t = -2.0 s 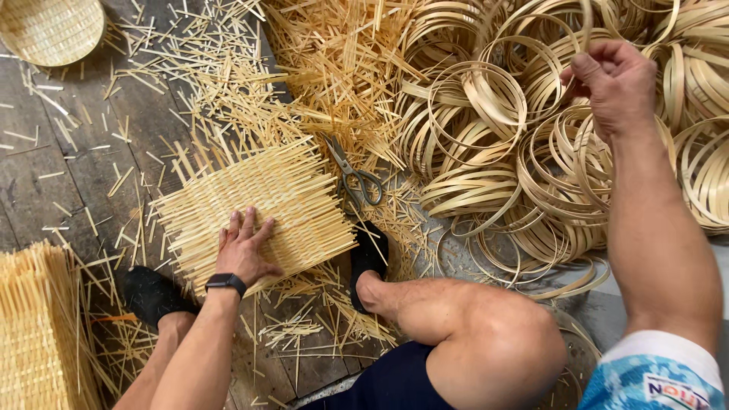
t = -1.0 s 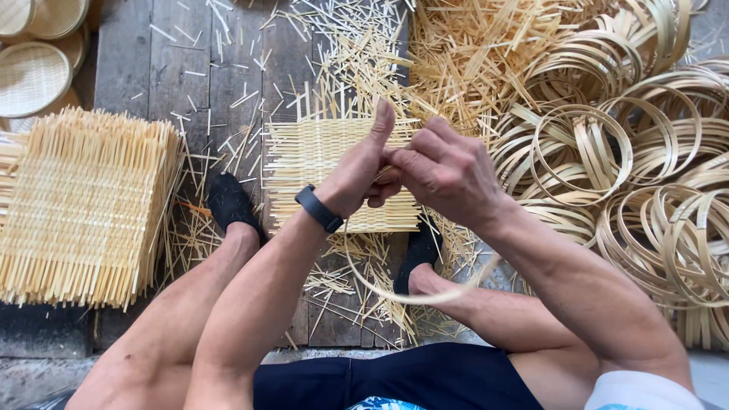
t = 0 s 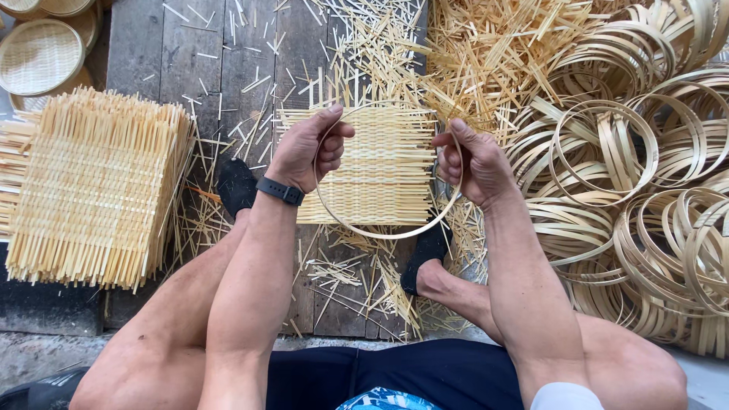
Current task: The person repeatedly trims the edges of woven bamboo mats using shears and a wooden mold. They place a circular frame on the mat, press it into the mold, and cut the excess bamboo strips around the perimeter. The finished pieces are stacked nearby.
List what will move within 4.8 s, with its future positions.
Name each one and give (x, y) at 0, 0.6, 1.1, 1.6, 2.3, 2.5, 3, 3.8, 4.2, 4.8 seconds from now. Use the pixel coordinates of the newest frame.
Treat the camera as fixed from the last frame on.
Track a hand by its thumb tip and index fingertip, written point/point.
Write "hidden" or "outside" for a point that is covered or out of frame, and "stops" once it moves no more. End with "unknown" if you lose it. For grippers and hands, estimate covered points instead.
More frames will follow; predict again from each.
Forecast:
bamboo hoop: (388, 171) (383, 176) (355, 156) (344, 165) (347, 166) (348, 164) (341, 165) (341, 149) (342, 161) (345, 168)
woven bamboo mat: (362, 165) (362, 165) (362, 165) (362, 165) (362, 165) (362, 165) (362, 165) (340, 143) (342, 158) (345, 164)
left hand: (334, 107)/(342, 133) (330, 121)/(331, 144) (300, 139)/(298, 140) (299, 167)/(292, 158) (301, 168)/(294, 163) (301, 165)/(294, 159) (304, 157)/(289, 154) (333, 105)/(330, 110) (334, 112)/(330, 122) (334, 116)/(324, 131)
right hand: (460, 123)/(441, 143) (446, 127)/(445, 158) (403, 155)/(408, 150) (389, 161)/(391, 155) (392, 158)/(395, 154) (392, 158)/(396, 154) (384, 153)/(389, 149) (343, 125)/(342, 111) (354, 111)/(353, 119) (344, 103)/(343, 119)

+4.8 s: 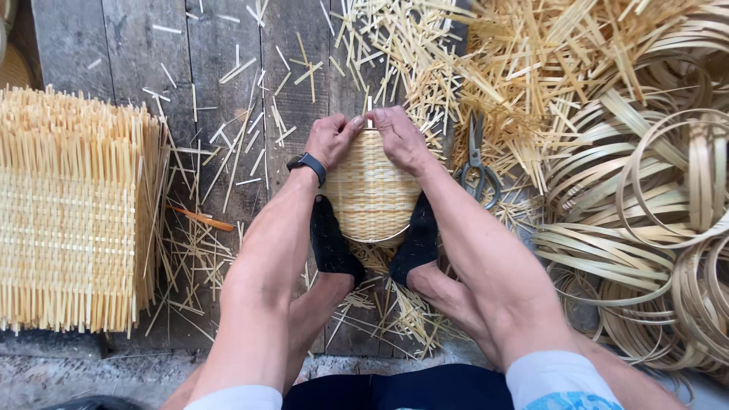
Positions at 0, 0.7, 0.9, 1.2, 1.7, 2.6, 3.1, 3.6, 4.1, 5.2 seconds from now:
woven bamboo mat: (372, 184) (372, 189) (358, 186) (358, 184) (367, 187) (392, 189) (391, 198) (391, 203) (388, 210) (388, 217)
metal shears: (475, 165) (475, 165) (475, 165) (457, 167) (457, 164) (459, 217) (454, 188) (444, 183) (437, 180) (440, 185)
round wooden mold: hidden (371, 204) (363, 197) (361, 191) (368, 191) (394, 193) (396, 201) (396, 206) (394, 213) (394, 220)
left hand: (360, 117)/(348, 131) (364, 239)/(372, 226) (347, 229)/(337, 215) (391, 192)/(318, 178) (384, 209)/(339, 156) (414, 213)/(369, 167) (409, 225)/(383, 166) (399, 233)/(395, 173) (386, 244)/(404, 184) (392, 239)/(403, 192)
right hand: (374, 111)/(371, 123) (508, 215)/(509, 211) (453, 212)/(464, 203) (450, 197)/(470, 181) (444, 199)/(467, 180) (450, 221)/(469, 217) (455, 199)/(478, 190) (453, 188)/(472, 181) (450, 186)/(464, 180) (453, 196)/(461, 185)

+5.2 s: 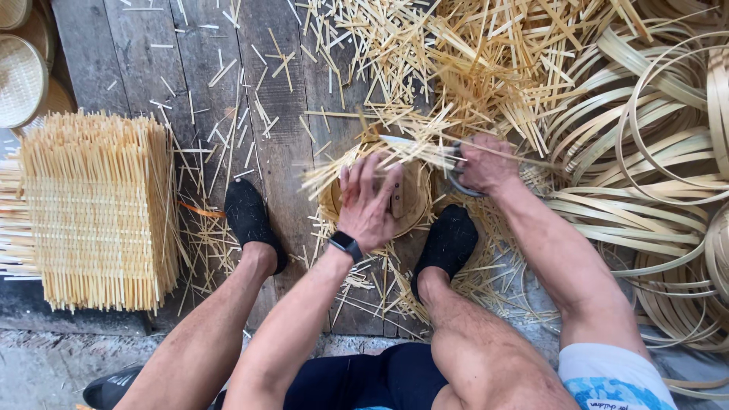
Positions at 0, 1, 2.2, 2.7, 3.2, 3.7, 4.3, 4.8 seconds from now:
metal shears: (442, 155) (436, 155) (449, 161) (451, 160) (470, 135) (520, 188) (554, 13) outside
bunch of bamboo offcuts: (507, 63) (507, 63) (507, 63) (507, 63) (491, 79) (520, 50) outside outside
left hand: (388, 214)/(386, 165) (395, 218)/(378, 158) (401, 211)/(364, 155) (384, 209)/(384, 161) (381, 216)/(395, 169) (385, 213)/(400, 163) (389, 201)/(402, 173) (379, 194)/(389, 171)
right hand: (464, 165)/(473, 152) (448, 179)/(476, 152) (465, 163)/(476, 153) (459, 162)/(472, 144) (469, 132)/(476, 135) (525, 201)/(554, 191) (560, 19)/(600, 6) outside

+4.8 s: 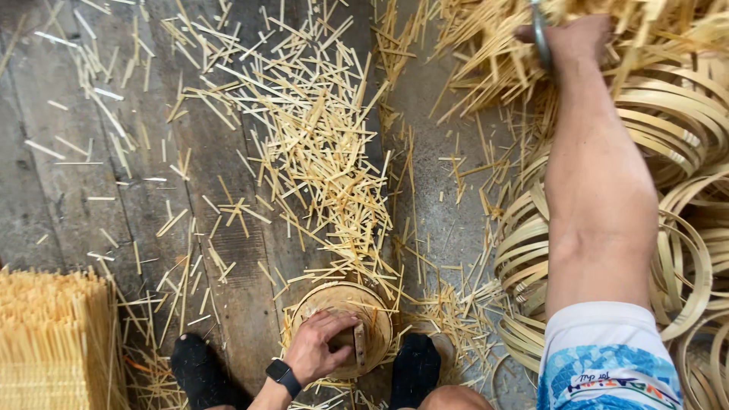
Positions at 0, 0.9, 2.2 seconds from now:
woven bamboo mat: (339, 329) (369, 355) (352, 351)
metal shears: (539, 34) (459, 232) (459, 232)
bunch of bamboo offcuts: (541, 40) (521, 65) hidden
left hand: (346, 350)/(354, 321) (375, 291)/(366, 278) (311, 322)/(304, 318)
right hand: (525, 34)/(546, 42) (403, 319)/(409, 306) (401, 327)/(408, 328)

